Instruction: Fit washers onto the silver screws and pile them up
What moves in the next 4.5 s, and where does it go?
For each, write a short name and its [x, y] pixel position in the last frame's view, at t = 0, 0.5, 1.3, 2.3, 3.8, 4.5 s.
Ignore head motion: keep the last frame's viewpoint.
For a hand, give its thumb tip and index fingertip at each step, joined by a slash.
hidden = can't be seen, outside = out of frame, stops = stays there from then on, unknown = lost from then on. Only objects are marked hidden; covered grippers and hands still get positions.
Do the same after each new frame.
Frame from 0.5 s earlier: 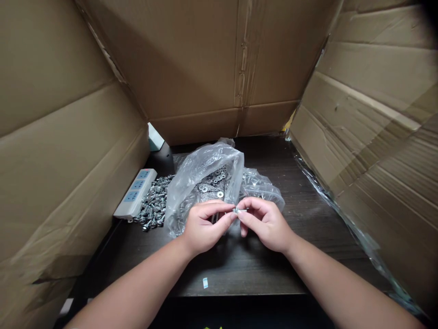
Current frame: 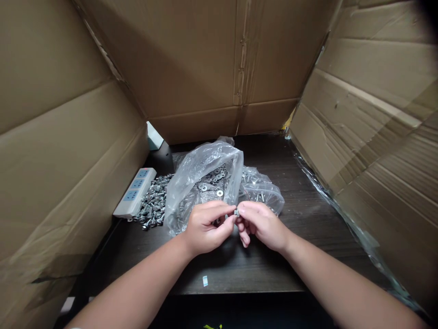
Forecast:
silver screw with washer and nut: [236, 213] [236, 212] [148, 177] hidden hidden hidden
silver screw: hidden hidden hidden [149, 209] [236, 224] [240, 221]
left hand: [234, 218]/[243, 211] [236, 216]/[242, 213] [142, 181]/[141, 177] [159, 178]/[169, 187] [236, 216]/[234, 223] [236, 224]/[235, 229]
right hand: [237, 208]/[240, 224] [238, 209]/[246, 230] [249, 196]/[242, 209] [243, 204]/[238, 216] [235, 226]/[230, 225] [247, 229]/[238, 218]

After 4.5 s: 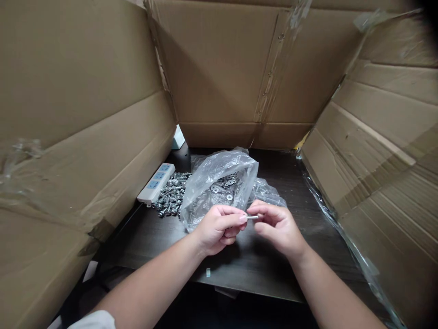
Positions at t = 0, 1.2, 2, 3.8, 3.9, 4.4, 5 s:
silver screw: [251, 218] [235, 212] [222, 192] [225, 208] [225, 206] [248, 193] [242, 199]
silver flat washer: hidden hidden [225, 187] [221, 209] [223, 206] [243, 194] [238, 200]
small silver nut: hidden hidden hidden hidden hidden [256, 191] [247, 198]
left hand: [247, 219]/[246, 224] [230, 215]/[235, 211] [223, 197]/[225, 195] [218, 213]/[224, 212] [219, 209]/[224, 209] [245, 196]/[244, 195] [239, 202]/[240, 201]
right hand: [257, 225]/[249, 215] [214, 192]/[219, 197] [233, 192]/[223, 188] unknown

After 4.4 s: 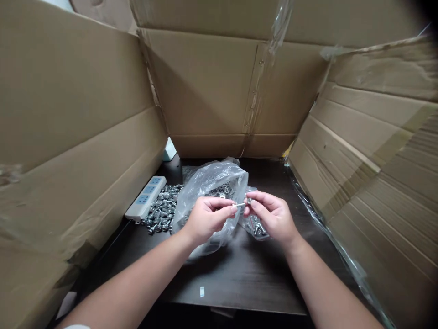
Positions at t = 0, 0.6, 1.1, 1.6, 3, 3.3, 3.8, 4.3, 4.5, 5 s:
silver screw: [240, 205] [236, 210] [236, 212] [236, 213] [236, 211] [236, 213] [237, 215] [235, 211] [236, 213] [238, 215]
silver flat washer: [235, 206] [231, 212] [232, 212] [233, 213] [232, 211] [233, 213] [234, 215] [232, 210] [233, 213] [234, 215]
small silver nut: [248, 202] [240, 209] [241, 211] [241, 212] [241, 211] [242, 212] [244, 214] [240, 211] [241, 212] [244, 216]
left hand: [238, 208]/[236, 207] [232, 214]/[234, 213] [233, 215]/[235, 214] [233, 217]/[236, 215] [230, 216]/[236, 211] [231, 218]/[237, 212] [231, 220]/[239, 213] [231, 214]/[235, 211] [232, 218]/[238, 213] [232, 219]/[239, 214]
right hand: [252, 203]/[246, 196] [244, 213]/[238, 208] [244, 215]/[236, 211] [244, 214]/[236, 209] [245, 211]/[239, 206] [240, 216]/[238, 212] [245, 204]/[240, 224] [241, 216]/[239, 208] [241, 216]/[238, 212] [245, 201]/[241, 223]

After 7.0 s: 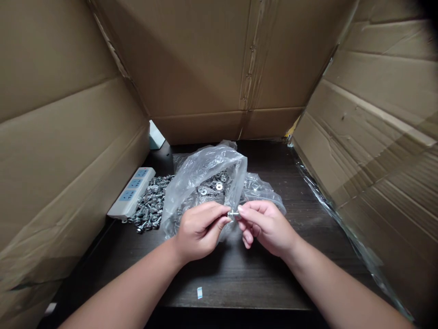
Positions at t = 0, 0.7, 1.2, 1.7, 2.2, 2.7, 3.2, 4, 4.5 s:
right hand: [239, 208]/[239, 224] [236, 214]/[232, 209] [239, 203]/[239, 226] [237, 215]/[232, 210] [243, 198]/[236, 220] [236, 217]/[232, 214] [240, 208]/[234, 205] [239, 207]/[238, 227] [238, 218]/[233, 206]

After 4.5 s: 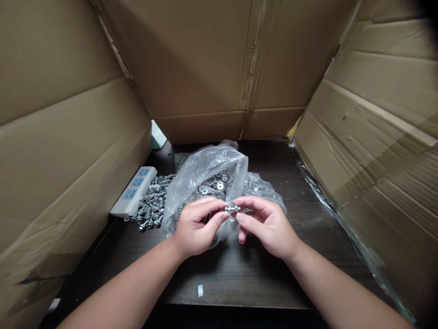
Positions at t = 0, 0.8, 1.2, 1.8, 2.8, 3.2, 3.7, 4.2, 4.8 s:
silver flat washer: [231, 209] [231, 210] [232, 211] [232, 212] [234, 214] [232, 209] [235, 217] [232, 209] [235, 216]
right hand: [238, 216]/[234, 205] [241, 203]/[234, 210] [235, 215]/[233, 211] [243, 201]/[232, 208] [242, 197]/[234, 221] [234, 217]/[232, 208] [236, 207]/[239, 228] [238, 211]/[234, 205] [236, 211]/[237, 225]

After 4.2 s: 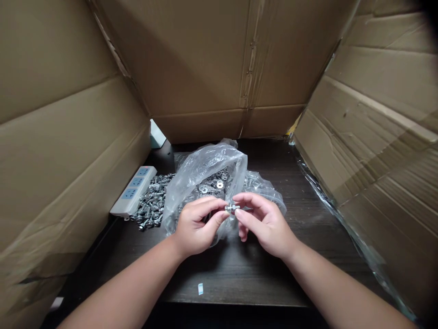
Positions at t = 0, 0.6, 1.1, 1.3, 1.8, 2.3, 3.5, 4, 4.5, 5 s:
right hand: [237, 210]/[233, 203] [235, 210]/[236, 224] [236, 213]/[233, 203] [234, 215]/[232, 209] [237, 201]/[235, 227] [234, 215]/[231, 206] [233, 216]/[233, 209] [237, 203]/[236, 224] [233, 215]/[232, 208] [234, 209]/[235, 226]

